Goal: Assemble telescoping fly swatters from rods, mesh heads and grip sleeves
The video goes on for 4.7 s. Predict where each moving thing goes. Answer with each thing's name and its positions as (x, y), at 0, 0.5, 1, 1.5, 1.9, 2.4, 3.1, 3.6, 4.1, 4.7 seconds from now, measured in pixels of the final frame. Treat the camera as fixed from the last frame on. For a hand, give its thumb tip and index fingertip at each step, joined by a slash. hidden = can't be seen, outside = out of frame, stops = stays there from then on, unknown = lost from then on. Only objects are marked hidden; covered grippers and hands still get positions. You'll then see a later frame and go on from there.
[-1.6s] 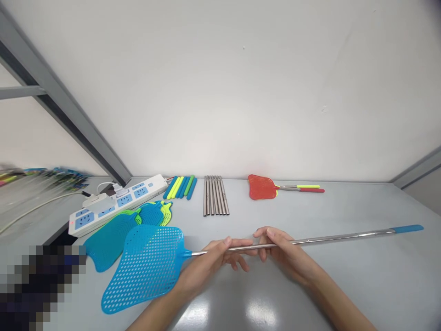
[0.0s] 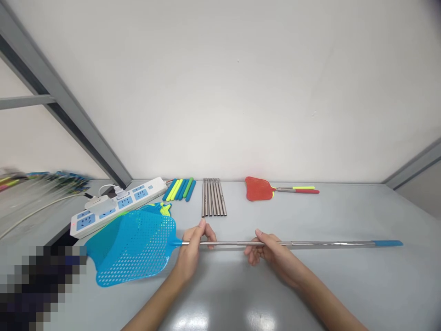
blue telescoping fly swatter: (258, 244) (265, 243) (266, 246) (269, 250) (270, 250) (267, 246) (267, 243) (274, 240) (279, 240) (279, 245)
left hand: (206, 222)/(214, 248) (219, 232)/(228, 268) (222, 239)/(230, 274) (224, 240)/(232, 276) (225, 241)/(235, 278) (227, 239)/(235, 270) (209, 223)/(226, 254) (190, 217)/(211, 237) (206, 225)/(213, 249) (214, 232)/(222, 261)
right hand: (262, 228)/(247, 256) (264, 229)/(269, 267) (262, 231)/(265, 270) (261, 234)/(255, 280) (260, 234)/(251, 280) (256, 231)/(255, 258) (258, 231)/(258, 255) (263, 227)/(262, 250) (265, 227)/(263, 254) (259, 231)/(260, 260)

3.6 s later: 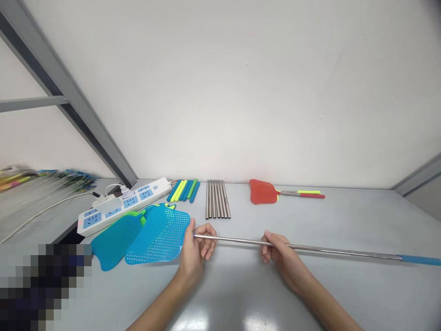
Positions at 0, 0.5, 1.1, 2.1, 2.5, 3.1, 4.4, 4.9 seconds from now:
blue telescoping fly swatter: (280, 246) (285, 245) (285, 251) (282, 246) (284, 248) (287, 248) (288, 249) (290, 250)
left hand: (195, 218)/(215, 239) (210, 227)/(217, 252) (218, 234)/(226, 265) (220, 232)/(233, 244) (198, 225)/(213, 226) (208, 226)/(223, 227) (212, 230)/(231, 236) (213, 233)/(232, 239)
right hand: (269, 231)/(267, 255) (271, 231)/(269, 259) (265, 235)/(265, 265) (267, 232)/(262, 258) (267, 233)/(261, 259) stops

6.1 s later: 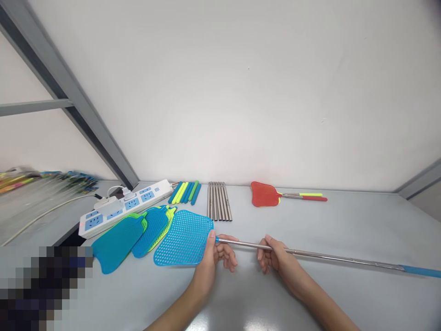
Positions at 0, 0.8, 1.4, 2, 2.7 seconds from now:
blue telescoping fly swatter: (292, 251) (296, 260) (300, 261) (300, 261) (297, 259)
left hand: (217, 232)/(236, 242) (221, 239)/(241, 259) (224, 240)/(243, 261) (225, 242)/(245, 265) (219, 234)/(234, 249)
right hand: (266, 234)/(261, 259) (268, 240)/(264, 278) (267, 239)/(259, 276) (267, 240)/(259, 278) (263, 241)/(266, 275)

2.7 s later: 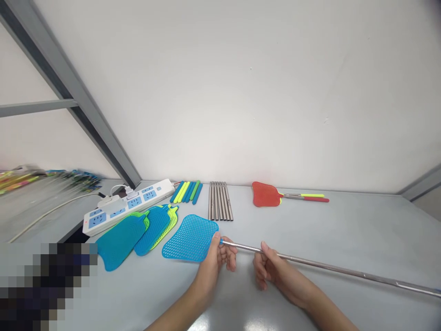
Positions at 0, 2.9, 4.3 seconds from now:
blue telescoping fly swatter: (298, 260) (267, 228) (287, 243)
left hand: (220, 234)/(235, 249) (201, 226)/(221, 239) (222, 230)/(236, 255)
right hand: (264, 242)/(267, 275) (252, 320)/(240, 305) (248, 229)/(242, 254)

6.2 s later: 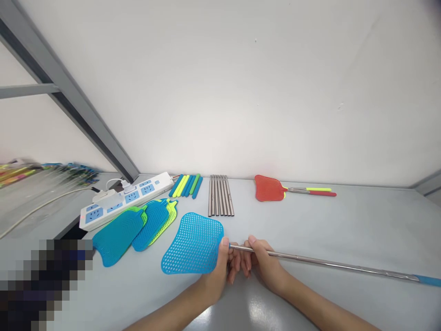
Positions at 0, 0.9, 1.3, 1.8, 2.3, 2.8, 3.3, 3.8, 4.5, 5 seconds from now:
blue telescoping fly swatter: (299, 258) (297, 259) (278, 241) (275, 246) (274, 248) (272, 248) (276, 247) (270, 251) (278, 255) (282, 255)
left hand: (227, 238)/(242, 273) (228, 236)/(233, 260) (210, 229)/(219, 250) (200, 233)/(215, 250) (205, 240)/(220, 236) (193, 230)/(220, 232) (198, 225)/(219, 232) (195, 239)/(207, 262) (210, 243)/(221, 273) (212, 243)/(222, 273)
right hand: (251, 236)/(250, 269) (246, 238)/(252, 266) (270, 226)/(275, 250) (272, 227)/(278, 253) (274, 228)/(277, 253) (266, 230)/(271, 256) (267, 229)/(274, 256) (267, 234)/(275, 262) (265, 237)/(269, 267) (262, 237)/(265, 268)

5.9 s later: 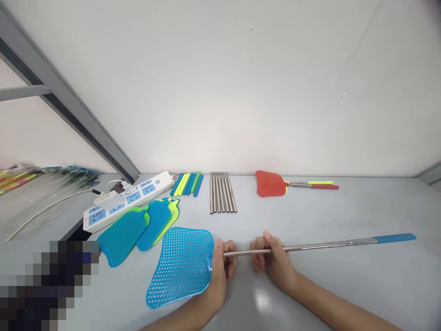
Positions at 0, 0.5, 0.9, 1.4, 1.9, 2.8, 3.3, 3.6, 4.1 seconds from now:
blue telescoping fly swatter: (291, 248) (292, 249) (290, 248) (289, 249) (289, 256) (283, 251) stops
left hand: (222, 241)/(230, 270) (222, 240)/(232, 268) (221, 240)/(231, 267) (223, 241)/(234, 272) (228, 239)/(240, 271) (226, 235)/(237, 259) (237, 240)/(236, 264) (239, 242)/(237, 268) (230, 236)/(237, 262)
right hand: (265, 232)/(266, 265) (264, 232)/(266, 266) (264, 233)/(267, 266) (265, 234)/(269, 267) (261, 238)/(259, 275) (257, 236)/(260, 271) (257, 235)/(261, 269) (256, 237)/(261, 269) (254, 238)/(260, 269)

